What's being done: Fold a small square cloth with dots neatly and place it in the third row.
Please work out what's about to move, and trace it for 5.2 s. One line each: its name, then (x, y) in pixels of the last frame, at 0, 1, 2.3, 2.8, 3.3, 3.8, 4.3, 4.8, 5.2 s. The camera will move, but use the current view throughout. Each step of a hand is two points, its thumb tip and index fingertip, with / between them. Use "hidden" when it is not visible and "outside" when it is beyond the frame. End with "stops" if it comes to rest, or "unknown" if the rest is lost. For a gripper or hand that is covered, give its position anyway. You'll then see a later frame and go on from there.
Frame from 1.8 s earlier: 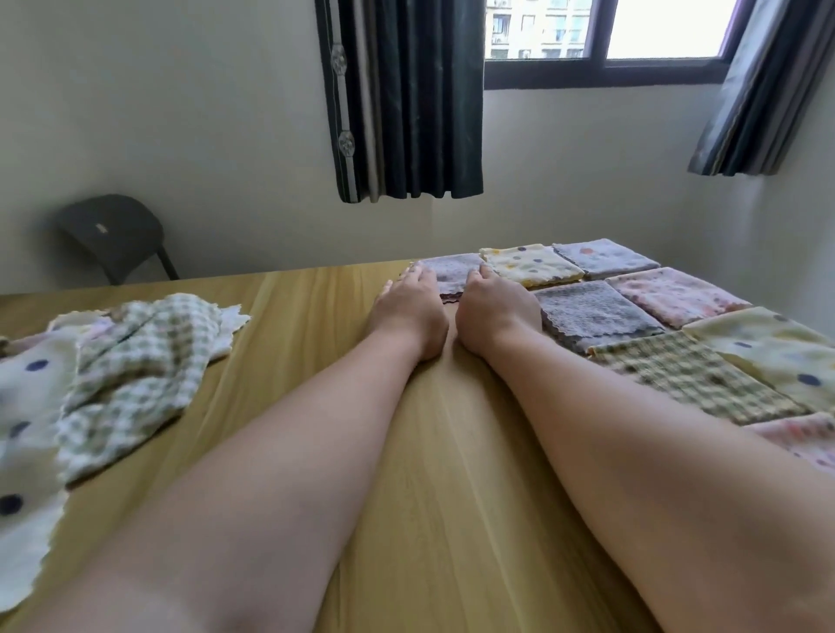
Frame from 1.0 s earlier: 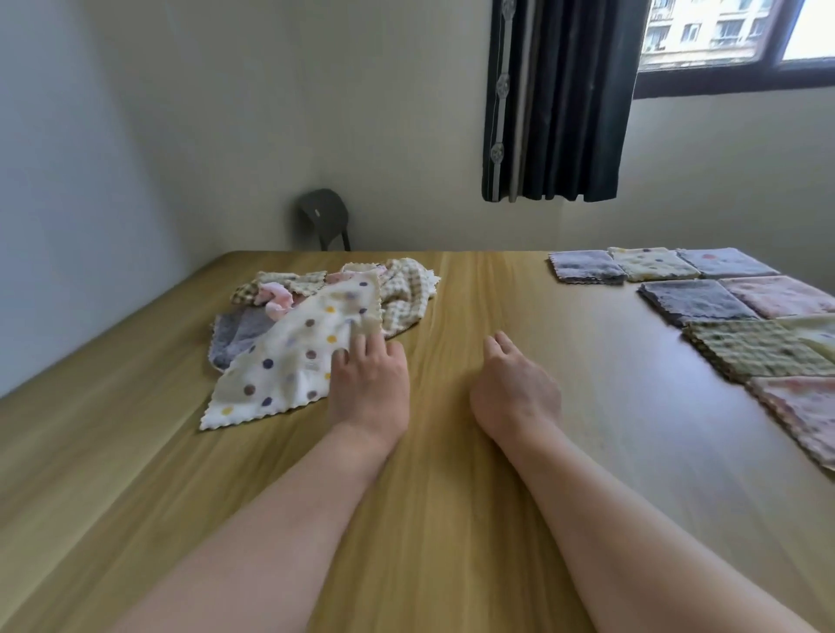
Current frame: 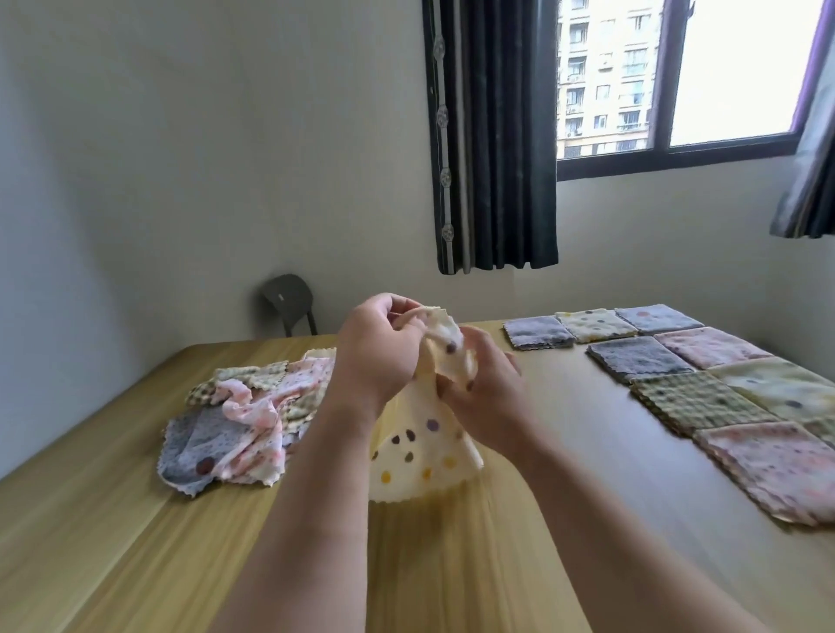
cream polka-dot cloth: (424, 424) (522, 434) (500, 449) (500, 449) (498, 448) (499, 452) (520, 451) (513, 449) (508, 454)
left hand: (418, 306)/(423, 311) (417, 293)/(440, 308) (453, 417)/(448, 406) (451, 424)/(440, 414) (455, 412)/(450, 400) (432, 444)/(456, 426) (520, 444)/(507, 406) (526, 446)/(519, 415) (483, 430)/(458, 407)
right hand: (439, 377)/(451, 328) (597, 330)/(581, 331) (586, 442)/(576, 434) (591, 460)/(578, 454) (600, 446)/(586, 441) (599, 473)/(597, 482) (577, 450)/(569, 451) (544, 443)/(543, 414) (577, 432)/(593, 412)

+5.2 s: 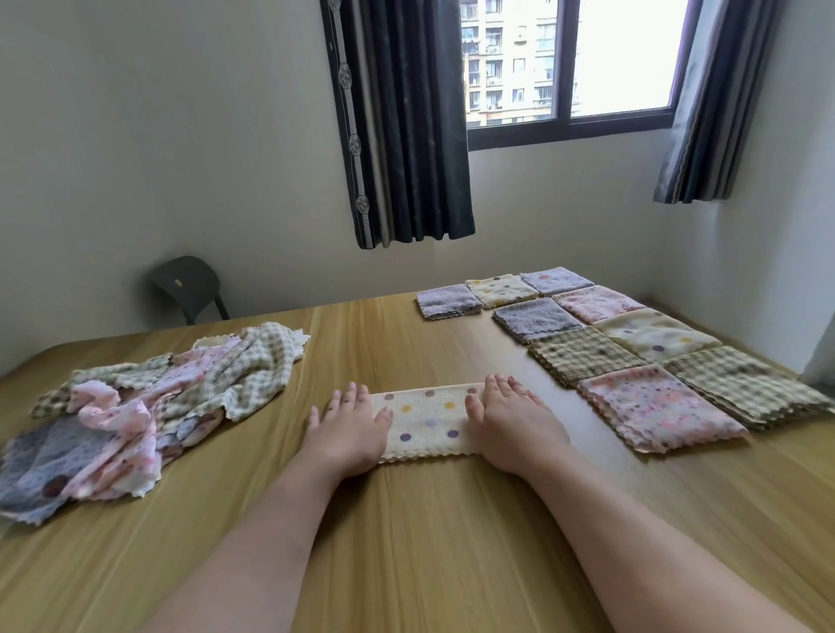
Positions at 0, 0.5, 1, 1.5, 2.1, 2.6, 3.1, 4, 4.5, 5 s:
cream polka-dot cloth: (428, 422) (424, 421) (425, 418) (423, 397) (419, 380) (409, 367) (392, 382) (404, 377) (420, 406) (435, 432)
left hand: (383, 404)/(361, 383) (354, 395)/(359, 399) (348, 367)/(344, 355) (346, 327)/(378, 324) (417, 305)/(422, 311) (406, 313)/(405, 307) (372, 311)/(369, 289) (369, 316)/(353, 306) (380, 357)/(362, 353) (408, 416)/(420, 415)
right hand: (473, 394)/(490, 373) (497, 390)/(496, 399) (498, 395)/(492, 390) (482, 357)/(451, 379) (429, 322)/(448, 337) (431, 338)/(446, 342) (427, 380)/(427, 371) (432, 312)/(440, 325) (439, 340)/(445, 333) (451, 409)/(453, 406)

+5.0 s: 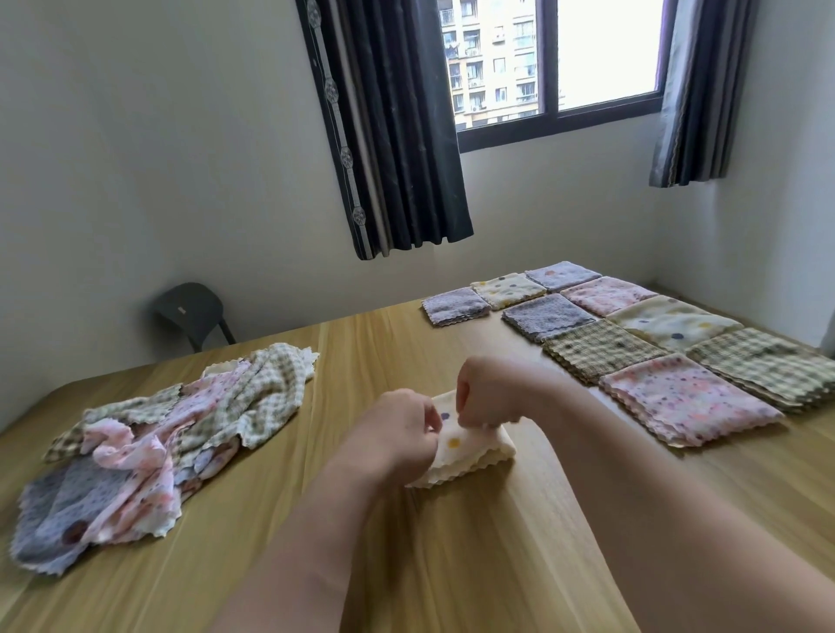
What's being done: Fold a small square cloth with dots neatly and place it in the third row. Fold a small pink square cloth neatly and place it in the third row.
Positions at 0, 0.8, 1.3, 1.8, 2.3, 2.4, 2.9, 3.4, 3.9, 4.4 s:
cream polka-dot cloth: (459, 444) (467, 371) (476, 337) (477, 331) (463, 339) stops
pink speckled cloth: (141, 445) (141, 445) (141, 445) (141, 445) (141, 445) (141, 445) (141, 445) (141, 445) (118, 442) (132, 416)
left hand: (429, 429)/(441, 427) (475, 400)/(472, 392) (471, 358)/(470, 353) (458, 345)/(462, 335) (322, 431)/(332, 414) (296, 439)/(288, 426) (294, 439)/(290, 434) (234, 442)/(200, 418) (201, 418)/(164, 436) (177, 405)/(148, 404)
right hand: (473, 418)/(474, 414) (490, 386)/(494, 372) (503, 359)/(502, 347) (495, 351)/(497, 335) (414, 381)/(407, 380) (386, 395)/(378, 392) (382, 407)/(374, 402) (344, 425)/(339, 423) stops

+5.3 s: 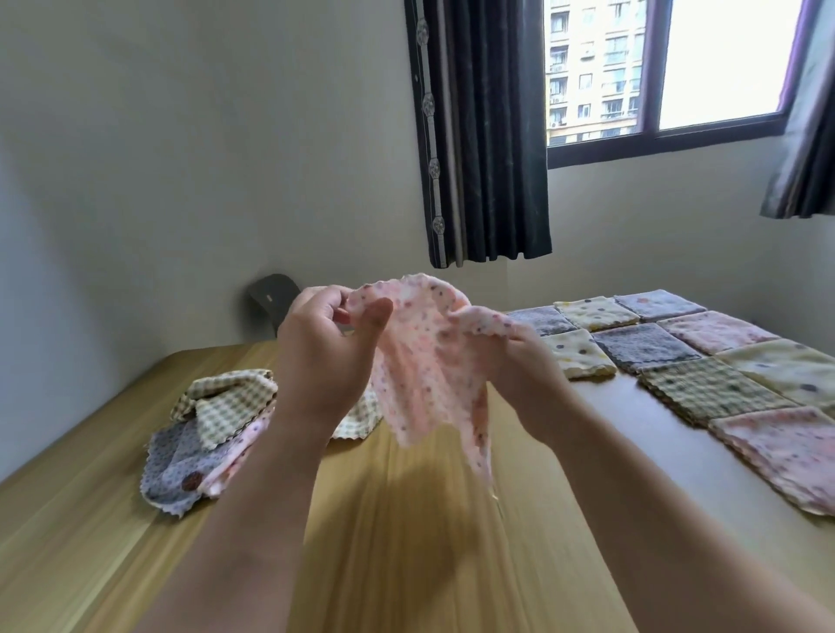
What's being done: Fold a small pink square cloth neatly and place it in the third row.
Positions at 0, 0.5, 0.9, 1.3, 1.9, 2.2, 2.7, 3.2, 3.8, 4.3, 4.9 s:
pink speckled cloth: (431, 359) (454, 400) (474, 445) (462, 370) (479, 433) (480, 461) (488, 466) (482, 461) (481, 453) (477, 441) (473, 435)
left hand: (389, 296)/(369, 317) (391, 302)/(393, 320) (398, 343)/(404, 339) (369, 319)/(358, 324) (405, 451)/(397, 439) (395, 483)/(391, 469) (392, 434)/(406, 442) (410, 432)/(409, 422) (408, 419)/(406, 402) (399, 389)/(398, 386) (389, 387)/(390, 382)
right hand: (458, 331)/(440, 335) (522, 315)/(511, 310) (525, 313)/(517, 328) (540, 296)/(533, 290) (553, 440)/(545, 439) (571, 478)/(563, 476) (564, 431)/(560, 429) (545, 428)/(532, 401) (543, 427)/(532, 399) (546, 408)/(545, 409) (538, 395)/(542, 396)

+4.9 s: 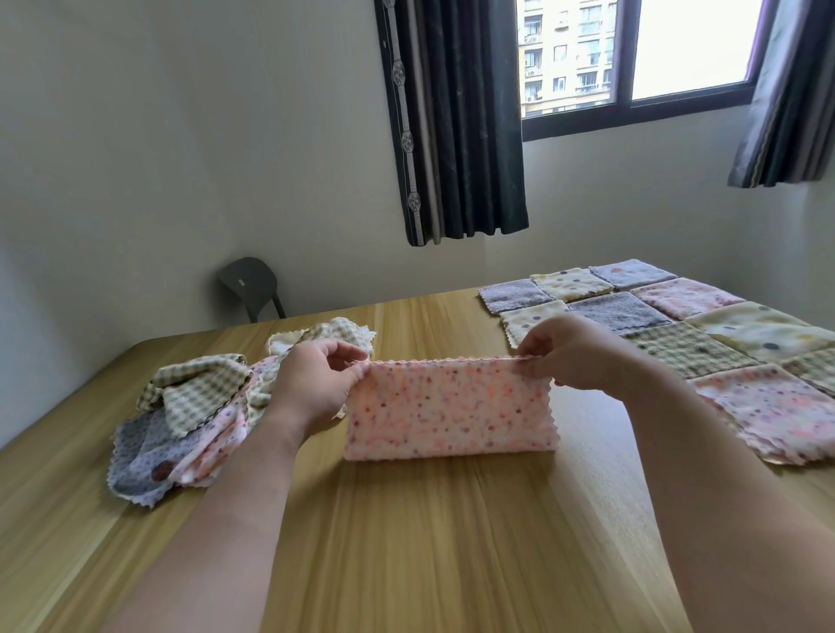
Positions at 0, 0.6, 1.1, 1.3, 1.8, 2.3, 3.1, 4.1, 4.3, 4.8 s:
pink speckled cloth: (451, 409) (455, 394) (453, 384) (453, 388) (452, 376) (468, 406) (469, 414) (467, 429) (467, 429) (465, 421)
left hand: (364, 364)/(365, 359) (358, 355)/(369, 355) (370, 352)/(374, 359) (371, 355)/(375, 362) (374, 351)/(375, 359) (409, 437)/(404, 435) (453, 420)/(449, 382) (385, 409)/(389, 405) (390, 405)/(389, 388) (382, 364)/(386, 363)
right hand: (514, 366)/(518, 366) (519, 362)/(512, 351) (512, 341)/(511, 347) (513, 349)/(512, 349) (514, 344)/(515, 346) (544, 429)/(541, 416) (440, 379)/(444, 364) (525, 394)/(517, 392) (526, 393)/(520, 396) (526, 377)/(507, 384)

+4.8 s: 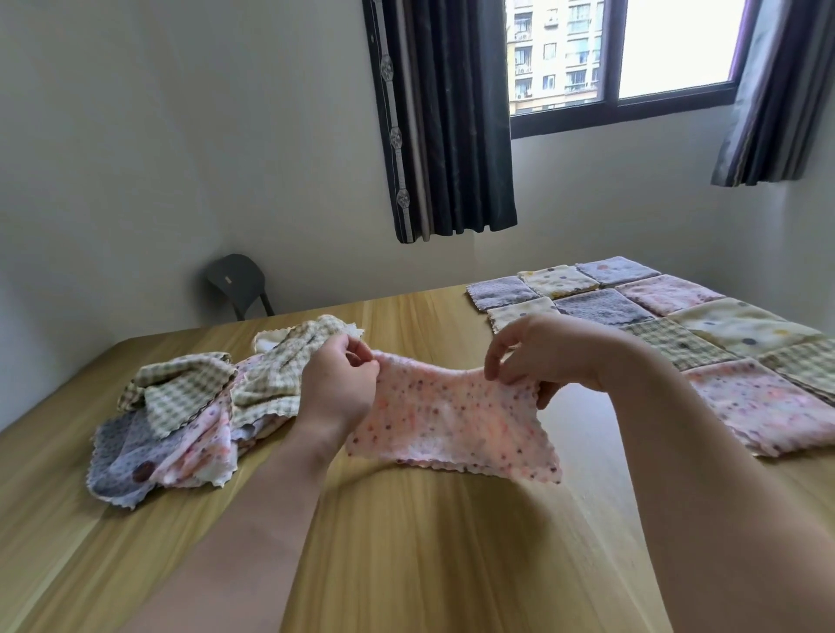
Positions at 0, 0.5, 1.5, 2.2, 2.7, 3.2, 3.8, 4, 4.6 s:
pink speckled cloth: (450, 418) (433, 395) (444, 396) (443, 365) (468, 358) (467, 368) (458, 367) (453, 376) (462, 436)
left hand: (368, 361)/(371, 361) (403, 341)/(406, 335) (423, 331)/(426, 331) (382, 324)/(375, 318) (418, 334)/(411, 326) (420, 329)/(414, 330) (413, 334)/(400, 332) (414, 352)/(401, 347) (442, 391)/(440, 385)
right hand: (511, 374)/(492, 381) (453, 364)/(454, 369) (441, 343)/(453, 352) (465, 316)/(462, 301) (475, 308)/(464, 268) (466, 293)/(464, 271) (475, 302)/(483, 329) (484, 329)/(493, 348) (487, 388)/(491, 387)

